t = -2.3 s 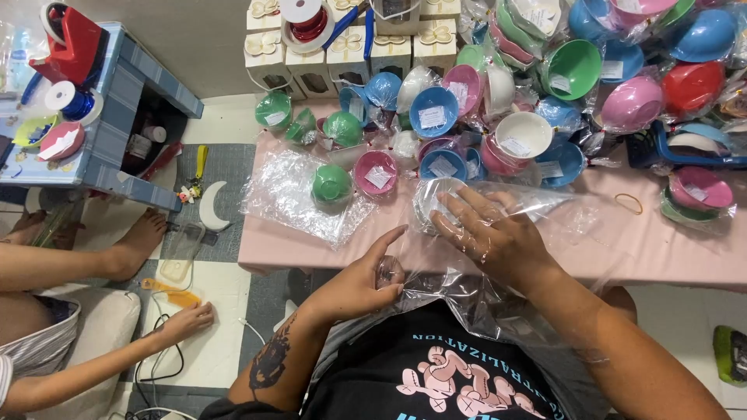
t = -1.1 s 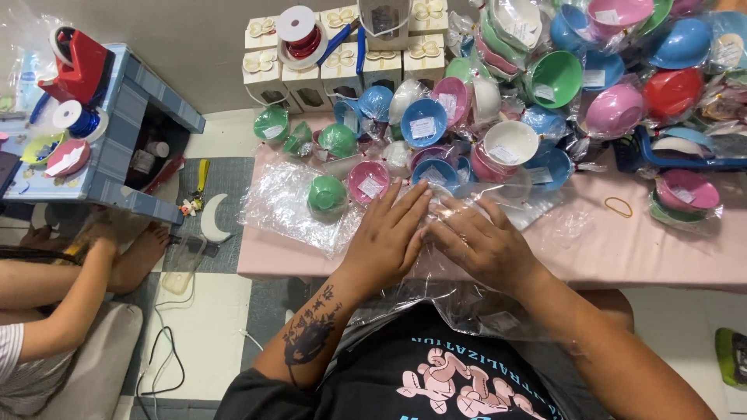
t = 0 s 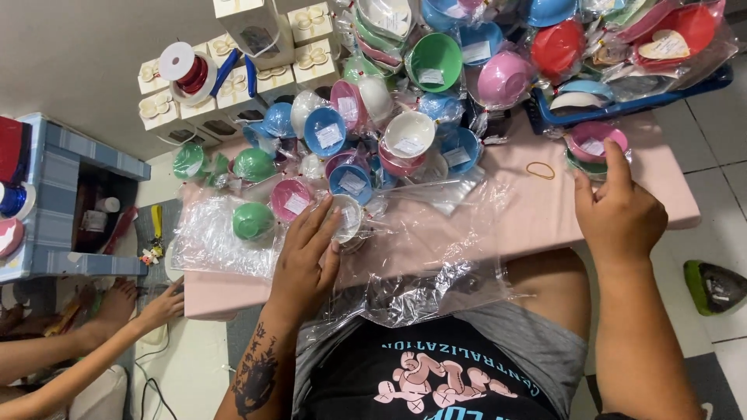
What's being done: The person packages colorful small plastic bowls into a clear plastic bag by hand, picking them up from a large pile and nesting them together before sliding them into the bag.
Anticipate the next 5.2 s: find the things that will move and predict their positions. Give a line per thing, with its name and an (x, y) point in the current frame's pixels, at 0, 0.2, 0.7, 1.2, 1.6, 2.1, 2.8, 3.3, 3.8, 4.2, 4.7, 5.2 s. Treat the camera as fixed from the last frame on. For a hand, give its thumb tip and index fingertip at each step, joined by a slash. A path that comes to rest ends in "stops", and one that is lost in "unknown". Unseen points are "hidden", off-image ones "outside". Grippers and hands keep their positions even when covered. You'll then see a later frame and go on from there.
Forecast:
clear plastic bag: (414, 254) (414, 253) (408, 256) (405, 256) (410, 255) (408, 258) (395, 263) (390, 273) (391, 279) (388, 279) (395, 272) (394, 270)
stack of white bowls: (342, 218) (341, 219) (340, 220) (337, 219) (338, 218) (340, 218) (347, 215) (345, 225) (345, 225) (345, 225) (364, 227) (353, 225)
white bowl: (409, 134) (409, 134) (405, 135) (491, 141) (533, 255) (436, 254) (359, 276) (346, 276) (337, 273) (331, 270) (349, 270) (349, 270)
left hand: (335, 243)/(339, 210) (335, 243)/(339, 210) (332, 243)/(339, 212) (330, 243)/(333, 211) (329, 243)/(331, 209) (331, 245)/(335, 213) (338, 242)/(339, 207) (298, 276)/(285, 238) (331, 319)/(314, 265) (349, 308)/(339, 264) (337, 267)/(330, 250) (371, 264)/(332, 199)
right hand: (583, 174)/(609, 144) (576, 170)/(579, 149) (439, 136)/(423, 126) (499, 172)/(505, 153) (569, 255)/(562, 241) (467, 257)/(449, 240) (387, 278)/(374, 280) (377, 286)/(361, 283) (364, 298)/(350, 283) (359, 280)/(341, 279) (386, 275)/(370, 270) (390, 265)/(393, 263)

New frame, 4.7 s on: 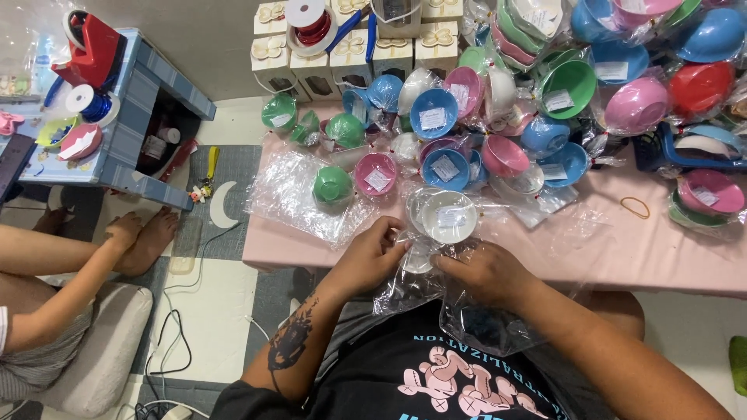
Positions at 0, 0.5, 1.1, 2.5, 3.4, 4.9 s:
clear plastic bag: (467, 268) (475, 266) (475, 250) (473, 244) (471, 241) (478, 236)
stack of white bowls: (449, 217) (460, 211) (448, 197) (453, 200) (447, 190) (442, 184)
white bowl: (418, 255) (423, 255) (430, 255) stops
left hand: (413, 249)/(404, 231) (466, 254)/(440, 181) (448, 236)/(422, 169) (438, 227)/(422, 175) (424, 249)/(405, 200) (428, 219)/(435, 190)
right hand: (454, 269)/(438, 261) (461, 260)/(464, 259) (477, 229)/(492, 206) (468, 230)/(479, 227) (458, 220)/(441, 200) (474, 223)/(458, 217)

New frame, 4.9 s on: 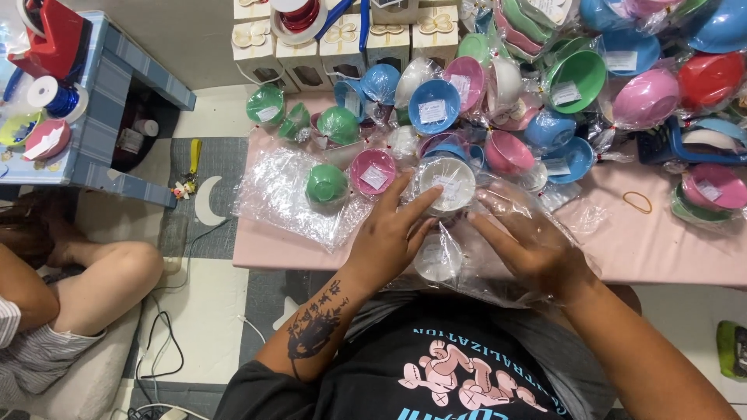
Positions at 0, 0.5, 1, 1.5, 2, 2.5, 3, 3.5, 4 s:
clear plastic bag: (484, 239) (482, 250) (474, 248) (488, 241) (476, 249) (475, 251) (481, 251) (483, 249) (471, 247)
stack of white bowls: (446, 184) (446, 187) (447, 195) (455, 198) (454, 198) (458, 203) (453, 200) (446, 203) (441, 199)
white bowl: (439, 259) (437, 261) (430, 251) (423, 244) (422, 247) (424, 249) hidden hidden hidden
left hand: (431, 221)/(437, 190) (432, 234)/(440, 190) (424, 251)/(406, 182) (437, 273)/(397, 186) (432, 291)/(405, 197) (432, 235)/(402, 178) (433, 212)/(416, 167) (433, 214)/(418, 165) (442, 217)/(439, 172)
right hand: (481, 227)/(464, 221) (461, 266)/(462, 257) (452, 264)/(450, 247) (457, 255)/(458, 244) (442, 252)/(450, 246) (455, 260)/(448, 248) (450, 256)/(450, 240) (476, 218)/(478, 190) (455, 197)/(454, 177)

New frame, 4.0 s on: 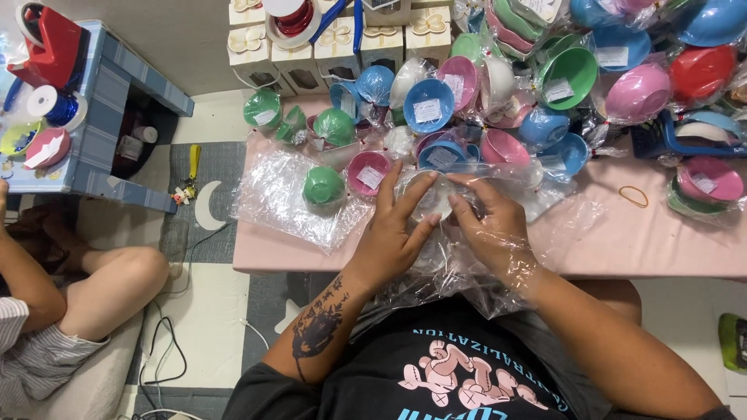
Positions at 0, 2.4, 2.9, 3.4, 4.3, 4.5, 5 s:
clear plastic bag: (467, 245) (495, 254) stops
pink bowl: (504, 147) (504, 147) (504, 147) (504, 147) (581, 192) (583, 211) (600, 216)

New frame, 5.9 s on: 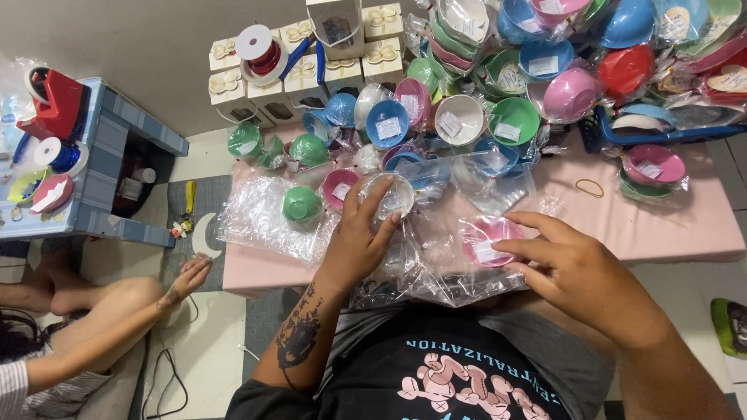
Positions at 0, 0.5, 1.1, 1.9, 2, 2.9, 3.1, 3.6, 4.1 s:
clear plastic bag: (449, 245) (443, 248) (436, 252) (453, 256) (457, 257) (459, 259) (458, 263) stops
pink bowl: (491, 241) (424, 252) (408, 250) (407, 256) stops
green bowl: (514, 121) (514, 121) (514, 121) (514, 121) (514, 121) (512, 205) (484, 241) (497, 247) (494, 279)
left hand: (398, 213)/(391, 177) (401, 212)/(396, 173) (401, 218)/(402, 175) (411, 243)/(397, 196) (413, 243)/(399, 195) (406, 241)/(398, 195) stops
right hand: (520, 266)/(496, 248) (446, 265)/(426, 244) (430, 267)/(422, 254) (555, 231)/(533, 221) (589, 167)/(560, 145) (524, 221)/(530, 221) (490, 244)/(485, 237) (514, 243)/(511, 226) (512, 280)/(501, 250)

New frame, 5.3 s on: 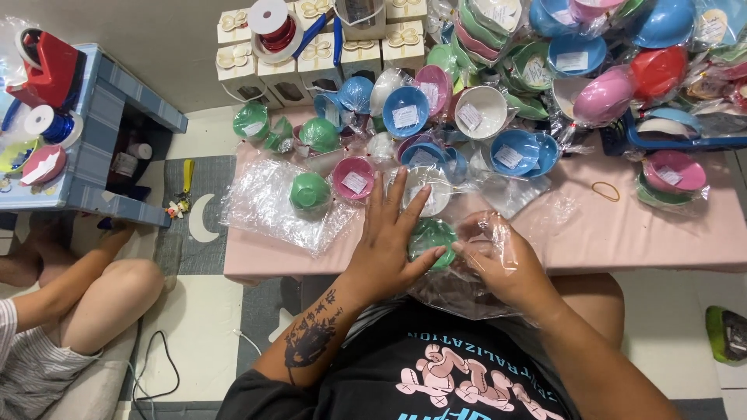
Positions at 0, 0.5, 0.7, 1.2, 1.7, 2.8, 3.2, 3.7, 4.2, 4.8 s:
clear plastic bag: (467, 251) (465, 253) (457, 255) (447, 254) (464, 264) (444, 260) (443, 250) (446, 245) (434, 250) (432, 248)
stack of white bowls: (425, 191) (428, 192) (426, 192) (426, 192) (426, 192) (419, 191) (398, 190) (402, 193) (387, 192) (388, 195)
green bowl: (433, 244) (421, 254) (416, 248) (406, 244) (407, 249) (392, 243) (396, 245) (400, 246) (385, 245) (387, 247)
left hand: (445, 251)/(429, 187) (418, 233)/(425, 189) (396, 230)/(409, 185) (416, 291)/(373, 217) (402, 249)/(398, 206) (404, 244)/(386, 194) (404, 246)/(400, 198) (413, 223)/(425, 201) (396, 253)/(374, 186) (388, 238)/(372, 185)
right hand: (456, 248)/(462, 222) (429, 275)/(423, 244) (429, 270)/(421, 237) (412, 262)/(412, 238) (445, 249)/(450, 215) (440, 221)/(444, 197) (419, 210)/(419, 203) (427, 230)/(434, 224) (409, 205)/(395, 197) (411, 251)/(402, 238)

